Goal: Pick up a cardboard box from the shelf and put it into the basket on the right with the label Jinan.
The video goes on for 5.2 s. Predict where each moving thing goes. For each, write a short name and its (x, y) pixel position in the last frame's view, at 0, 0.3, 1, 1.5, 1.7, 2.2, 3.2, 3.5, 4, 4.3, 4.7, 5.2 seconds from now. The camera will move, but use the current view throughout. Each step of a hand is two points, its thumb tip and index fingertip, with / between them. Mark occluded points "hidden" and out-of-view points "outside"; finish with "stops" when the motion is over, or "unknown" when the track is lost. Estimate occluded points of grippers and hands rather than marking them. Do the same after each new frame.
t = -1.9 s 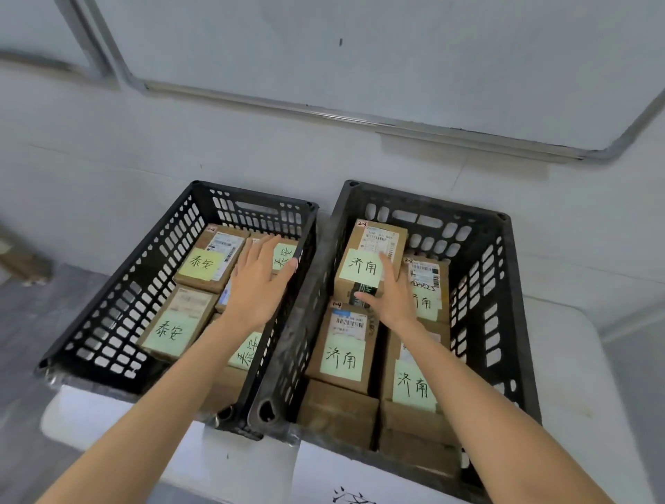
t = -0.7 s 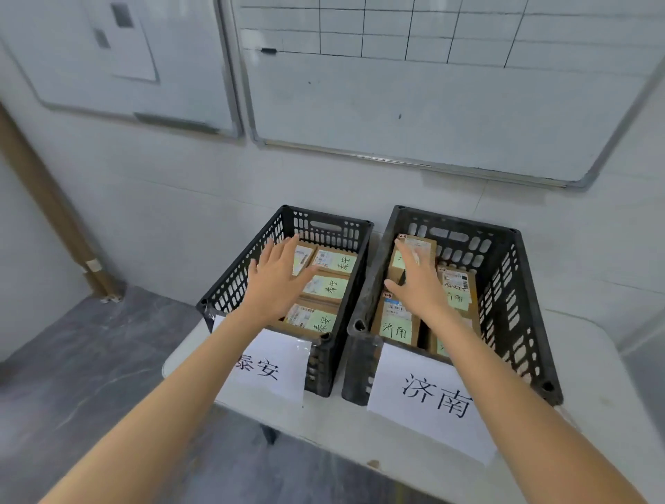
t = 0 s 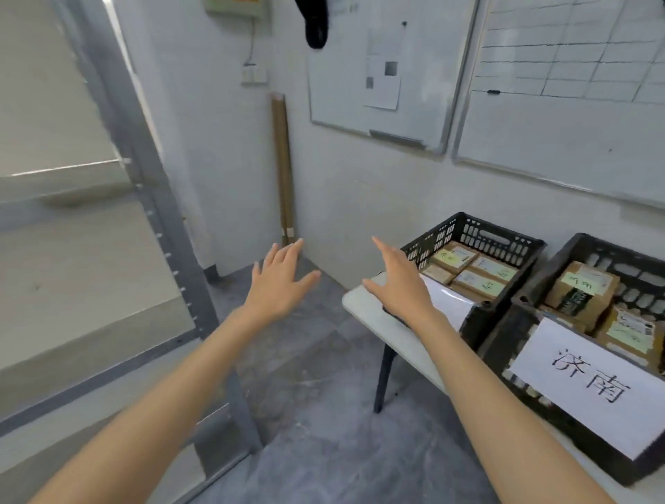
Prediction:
cardboard box with green tape and yellow note: hidden hidden outside outside outside outside outside outside (56, 368) (228, 363) (479, 343) (594, 250)
left hand: (317, 267)/(299, 236) (149, 333)/(123, 297) outside outside outside outside outside outside (36, 380)/(93, 327) (242, 372)/(261, 332) (485, 365)/(453, 295) (579, 289)/(559, 219)
right hand: (364, 279)/(375, 237) (218, 330)/(229, 274) outside outside outside outside outside outside (46, 396)/(143, 326) (245, 384)/(324, 342) (473, 378)/(553, 336) (556, 293)/(652, 246)

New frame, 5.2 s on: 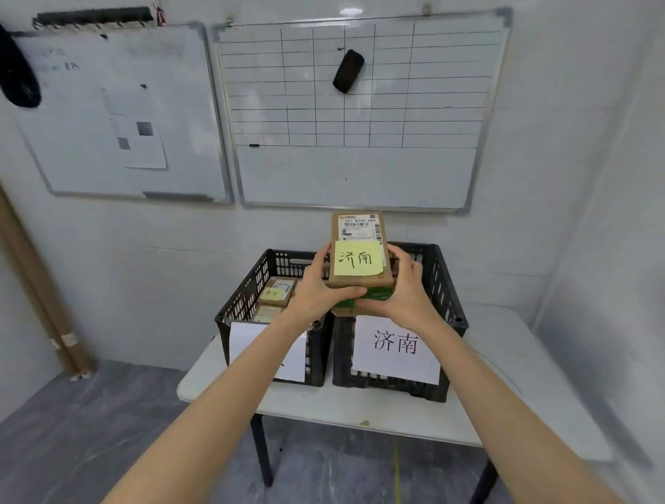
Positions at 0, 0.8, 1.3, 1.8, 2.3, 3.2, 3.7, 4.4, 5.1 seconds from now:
cardboard box with green tape and yellow note: (359, 262) (402, 240) (415, 255) (407, 269) (401, 274) (404, 280) stops
left hand: (364, 291)/(333, 243) (406, 265)/(383, 231) (386, 252)/(374, 235) (372, 248)/(364, 234) (371, 248)/(363, 231) (339, 242)/(322, 227) (214, 281)/(168, 265) unknown
right hand: (353, 301)/(387, 245) (396, 268)/(409, 231) (408, 276)/(422, 247) (403, 288)/(414, 264) (396, 295)/(407, 270) (371, 249)/(375, 229) (254, 266)/(245, 234) unknown

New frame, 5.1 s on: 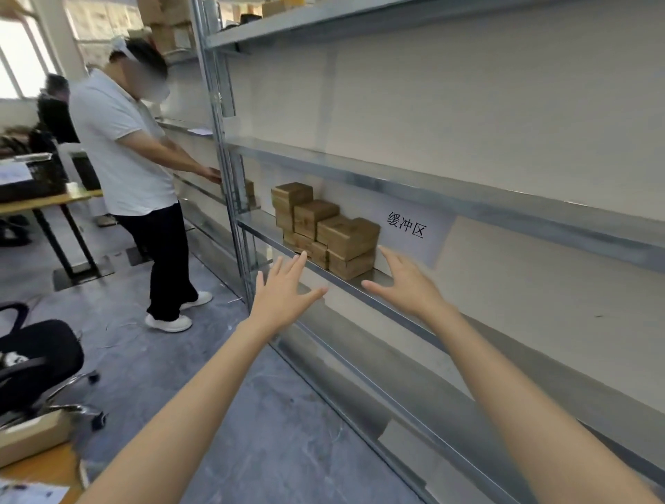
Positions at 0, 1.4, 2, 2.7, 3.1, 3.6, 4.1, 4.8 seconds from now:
cardboard box with red-marked label and yellow note: (354, 237) (351, 229) (360, 226) (435, 269) (558, 345) outside hidden hidden
left hand: (326, 283)/(304, 248) (341, 238)/(343, 215) (346, 237)/(355, 217) (415, 265)/(437, 248) (513, 345)/(546, 316) outside unknown
right hand: (363, 280)/(379, 243) (338, 242)/(362, 225) (344, 241)/(370, 223) (415, 272)/(490, 266) (507, 344)/(618, 369) unknown

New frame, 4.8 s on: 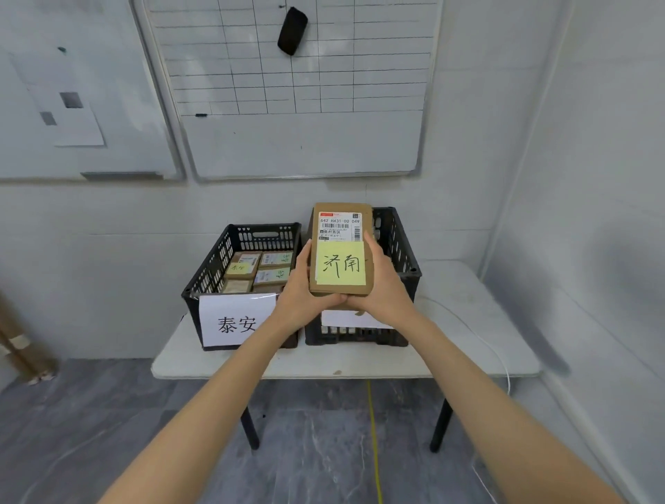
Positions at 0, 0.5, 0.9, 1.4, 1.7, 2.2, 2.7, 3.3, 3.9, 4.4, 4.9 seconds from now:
cardboard box with red-marked label and yellow note: (342, 253) (369, 230) (364, 225) (335, 248) (329, 257) (328, 260) (333, 260) (333, 260) hidden hidden hidden
left hand: (349, 297)/(314, 241) (372, 263)/(346, 224) (359, 237)/(344, 212) (316, 228)/(306, 212) (313, 230)/(304, 215) (315, 230)/(306, 215) (307, 225)/(293, 211) (213, 268)/(169, 243) unknown
right hand: (331, 296)/(364, 230) (361, 259)/(378, 212) (358, 247)/(372, 212) (332, 261)/(342, 234) (326, 271)/(335, 246) (326, 276)/(333, 252) (321, 236)/(327, 214) (223, 270)/(215, 227) unknown

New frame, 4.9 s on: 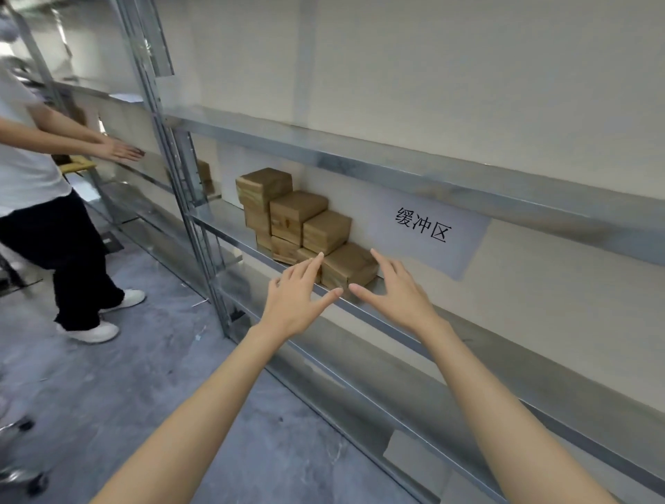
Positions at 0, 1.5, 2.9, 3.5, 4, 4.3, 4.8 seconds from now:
cardboard box with blue-marked label and yellow note: (349, 269) (352, 264) (517, 320) hidden hidden hidden hidden
left hand: (340, 285)/(320, 249) (349, 282)/(340, 247) (509, 300)/(517, 279) unknown
right hand: (351, 283)/(374, 246) (348, 288)/(370, 256) (488, 324)/(581, 338) unknown

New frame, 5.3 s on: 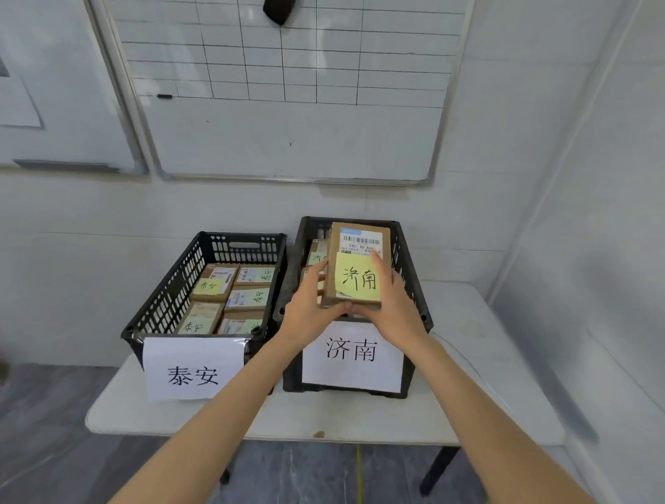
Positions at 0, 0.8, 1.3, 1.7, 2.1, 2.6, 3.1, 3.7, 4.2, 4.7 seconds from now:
cardboard box with blue-marked label and yellow note: (356, 268) (363, 275) (353, 281) (351, 284) (351, 281) (354, 294) (354, 294) hidden hidden hidden
left hand: (353, 304)/(330, 259) (331, 255)/(319, 234) (322, 254)/(316, 230) (316, 255)/(310, 231) (313, 255)/(305, 233) (277, 250)/(252, 224) outside unknown
right hand: (345, 302)/(377, 246) (362, 301)/(374, 266) (355, 309)/(361, 276) (356, 314)/(359, 280) (362, 296)/(361, 273) (317, 251)/(323, 212) (57, 393)/(47, 314) unknown

